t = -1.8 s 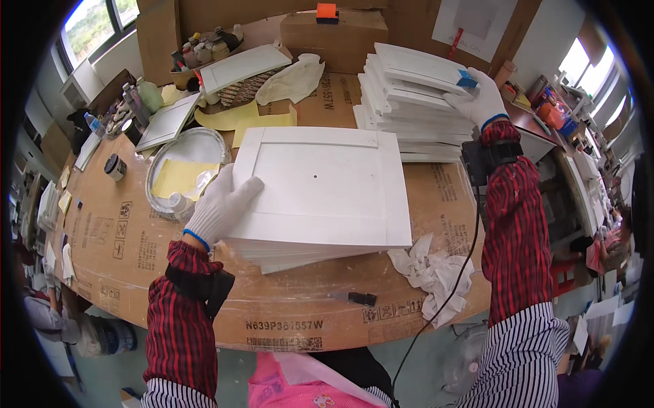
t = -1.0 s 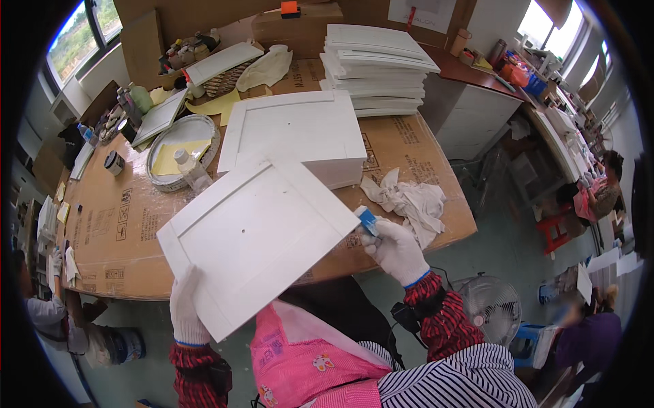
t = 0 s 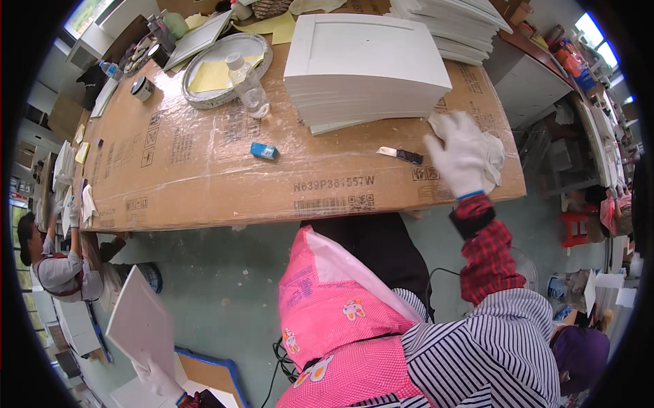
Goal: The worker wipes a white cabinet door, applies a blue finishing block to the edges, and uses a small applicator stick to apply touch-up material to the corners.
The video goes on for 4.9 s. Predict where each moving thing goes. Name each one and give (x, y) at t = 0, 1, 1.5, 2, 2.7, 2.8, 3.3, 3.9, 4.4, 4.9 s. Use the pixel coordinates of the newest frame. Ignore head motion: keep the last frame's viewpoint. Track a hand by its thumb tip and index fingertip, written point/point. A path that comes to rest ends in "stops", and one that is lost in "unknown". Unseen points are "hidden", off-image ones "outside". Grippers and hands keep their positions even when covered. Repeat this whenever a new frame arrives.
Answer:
white cabinet door with center hole: (141, 324) (430, 246) (425, 246) (420, 249) (409, 243) (415, 246) (415, 241) (419, 242) (414, 240) (417, 236)
white wiping cloth: (488, 158) (466, 216) (453, 185) (447, 195) (431, 256) (453, 213) (450, 268) (462, 254) (458, 256) (472, 244)
left hand: (149, 350)/(140, 345) (388, 258)/(386, 252) (380, 252)/(377, 247) (377, 251)/(379, 249) (361, 239)/(375, 240) (363, 238)/(372, 240) (363, 238)/(370, 235) (372, 245)/(375, 245) (367, 247)/(371, 244) (370, 240)/(372, 235)
right hand: (432, 139)/(442, 124) (475, 222)/(480, 209) (468, 195)/(476, 179) (456, 207)/(461, 185) (444, 256)/(442, 245) (447, 226)/(449, 210) (424, 294)/(423, 276) (403, 243)/(404, 223) (456, 262)/(466, 252) (480, 243)/(484, 246)

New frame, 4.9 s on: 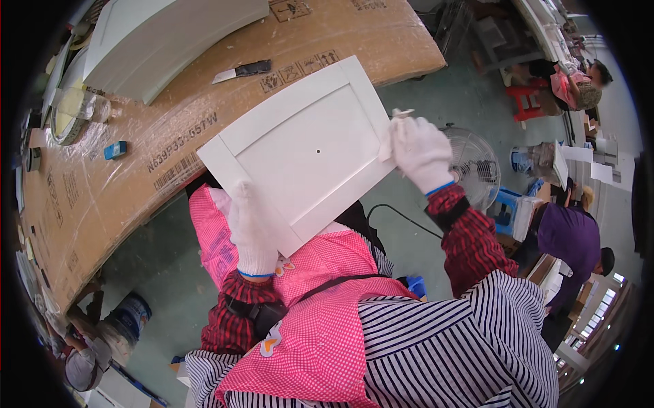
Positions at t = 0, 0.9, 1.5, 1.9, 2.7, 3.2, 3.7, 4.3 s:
white cabinet door with center hole: (305, 155) (292, 135) (290, 130) (288, 134) (298, 121) (294, 114) (292, 103) (279, 146)
white wiping cloth: (390, 138) (350, 133) (373, 93) (359, 92) (322, 156) (307, 167) (275, 149) (280, 62)
left hand: (243, 186)/(253, 175) (232, 186)/(241, 174) (230, 177)/(235, 164) (233, 174)/(244, 165) (231, 164)/(250, 161) (237, 152)/(257, 143) (230, 156)/(248, 153) (261, 181)/(250, 166)
right hand: (397, 136)/(405, 137) (363, 136)/(368, 130) (369, 98)/(368, 89) (357, 108)/(358, 90) (311, 185)/(311, 177) (312, 194)/(303, 183) (312, 159)/(302, 147) (307, 61)/(300, 43)

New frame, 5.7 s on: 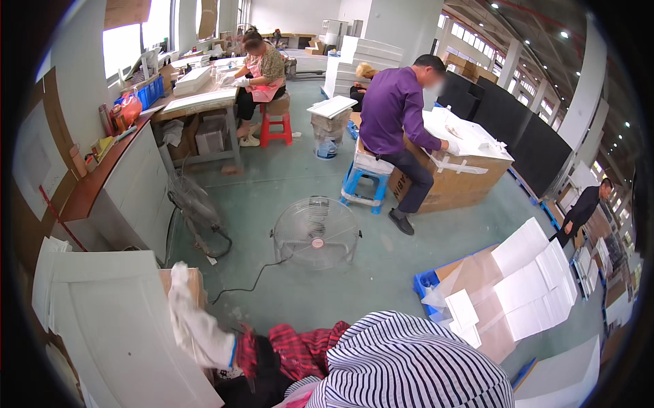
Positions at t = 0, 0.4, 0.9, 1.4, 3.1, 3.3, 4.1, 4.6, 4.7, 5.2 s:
white cabinet door with center hole: (110, 335) (119, 322) (158, 321) (159, 352) (184, 355) (159, 338) (153, 322) (167, 329) (176, 339) (215, 359)
white wiping cloth: (184, 301) (205, 375) (258, 375) (248, 329) (229, 297) (225, 312) (258, 344) (254, 361) (255, 356) (272, 306)
left hand: (175, 406)/(156, 403) (190, 392)/(175, 391) (215, 392)/(194, 392) outside outside (218, 406)/(195, 404) (207, 402)/(187, 404) (223, 405)/(201, 396) (225, 405)/(202, 396) outside/(203, 407)
right hand: (194, 287)/(178, 279) (194, 374)/(188, 378) (239, 323)/(236, 334) (233, 286)/(223, 300) (213, 270)/(217, 283) (201, 292)/(207, 300) (219, 376)/(226, 379) (240, 388)/(245, 388) (241, 381)/(247, 382) (256, 296)/(253, 301)

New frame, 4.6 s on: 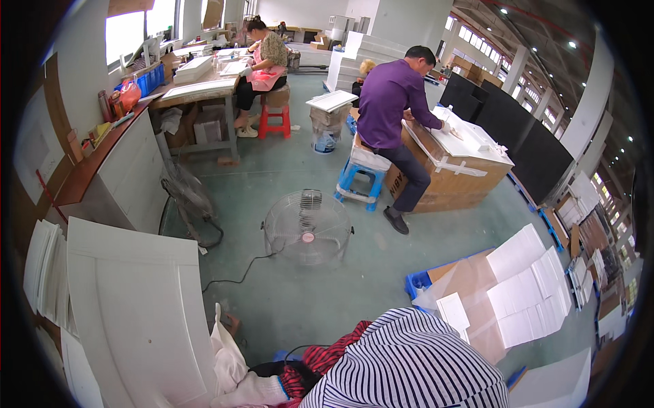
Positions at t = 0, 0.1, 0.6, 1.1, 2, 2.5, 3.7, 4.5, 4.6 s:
white cabinet door with center hole: (143, 318) (151, 329) (188, 352) (204, 354) (257, 365) (255, 363) (254, 365) outside outside
white wiping cloth: (227, 357) (229, 352) (245, 301) (258, 298) (286, 289) (282, 289) (277, 291) (143, 279) (137, 279)
left hand: (192, 398)/(173, 388) (195, 398)/(175, 388) outside/(176, 400) outside (256, 407)/(237, 407) (252, 406)/(234, 400) (254, 405)/(238, 402) outside outside
right hand: (211, 383)/(218, 383) (213, 377)/(220, 378) (231, 290)/(228, 295) (249, 325)/(254, 316) (256, 286)/(272, 281) (258, 280)/(266, 280) (253, 282)/(266, 282) (124, 277)/(129, 277) (121, 274)/(126, 273)

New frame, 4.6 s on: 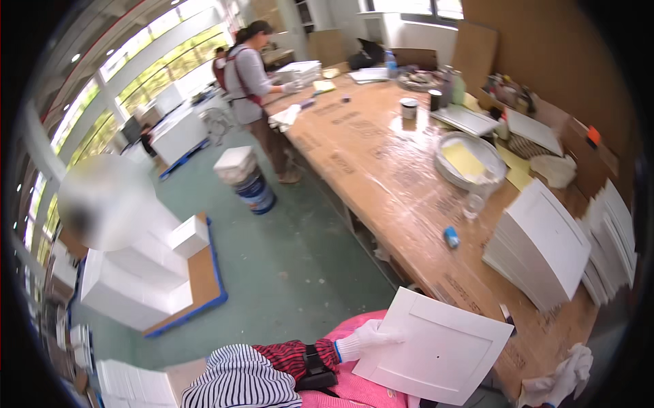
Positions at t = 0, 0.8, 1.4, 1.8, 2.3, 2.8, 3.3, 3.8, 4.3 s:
white cabinet door with center hole: (435, 349) (416, 332) (442, 322) (445, 329) (442, 328) stops
white wiping cloth: (564, 375) (550, 340) stops
black-handled applicator blade: (508, 317) (512, 336) (515, 350) (493, 368) (494, 363) (490, 366) (499, 362) (502, 361) (508, 359)
left hand: (398, 333)/(400, 328) (374, 322)/(378, 321) (405, 313)/(407, 314) (398, 342)/(406, 342) (392, 353)/(400, 349) (389, 351)/(396, 345) (394, 353)/(396, 351) (394, 352)/(395, 351) (391, 354)/(391, 354)
right hand: (575, 351)/(572, 355) (509, 322)/(516, 312) (513, 352)/(514, 349) (492, 367)/(498, 363) (492, 369)/(499, 362) (489, 370)/(495, 363) (497, 365)/(503, 358) (501, 359)/(506, 353) (505, 353)/(511, 347)

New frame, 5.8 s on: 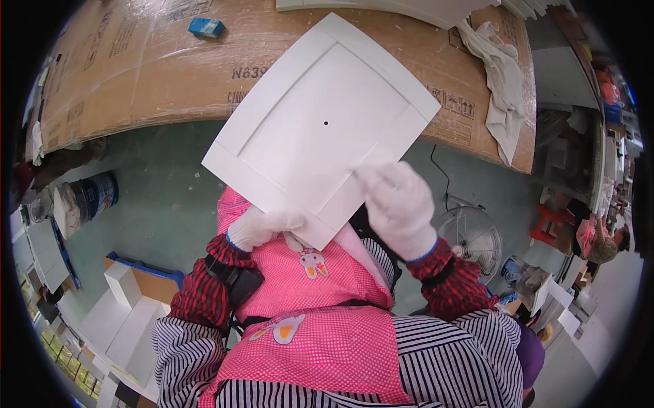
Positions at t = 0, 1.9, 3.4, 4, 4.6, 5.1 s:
white cabinet door with center hole: (324, 126) (325, 126) (345, 114) (361, 116) (360, 109) (362, 130)
black-handled applicator blade: (358, 175) (330, 229) (426, 133) (423, 198) (468, 140) (456, 122)
left hand: (298, 219)/(308, 193) (287, 192)/(305, 195) (354, 193)/(356, 192) (294, 179)/(304, 167) (381, 229)/(374, 229) (423, 114)/(441, 79)
right hand: (368, 188)/(359, 170) (354, 225)/(340, 209) (426, 138)/(423, 122) (428, 186)/(422, 183) (465, 136)/(466, 124) (459, 139)/(460, 121)

